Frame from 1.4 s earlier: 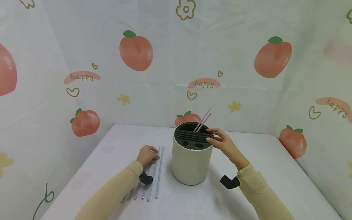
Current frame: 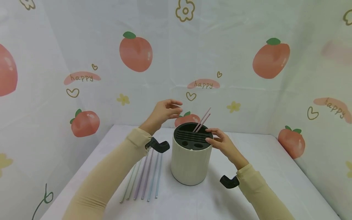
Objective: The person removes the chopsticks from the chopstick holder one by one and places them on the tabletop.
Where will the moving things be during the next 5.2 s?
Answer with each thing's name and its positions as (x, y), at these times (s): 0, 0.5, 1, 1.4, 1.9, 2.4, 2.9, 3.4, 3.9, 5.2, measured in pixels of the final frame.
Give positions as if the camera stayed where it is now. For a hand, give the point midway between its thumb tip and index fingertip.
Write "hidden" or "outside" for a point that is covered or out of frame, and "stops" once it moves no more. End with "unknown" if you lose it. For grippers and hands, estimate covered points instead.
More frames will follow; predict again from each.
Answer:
pink chopstick: (203, 123) (204, 122) (202, 121) (184, 99) (141, 110) (126, 157) (125, 171) (125, 174) stops
left hand: (181, 108) (202, 124) (200, 125) (181, 88) (137, 92) (127, 141) (128, 156) (128, 160) (129, 162) (146, 128)

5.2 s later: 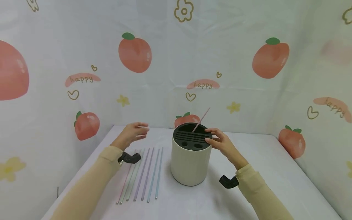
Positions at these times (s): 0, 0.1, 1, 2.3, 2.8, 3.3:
pink chopstick: (201, 120) (201, 120) (201, 120) (166, 87) (126, 137) (120, 174)
left hand: (146, 128) (154, 118) (200, 116) (160, 72) (129, 121) (123, 156)

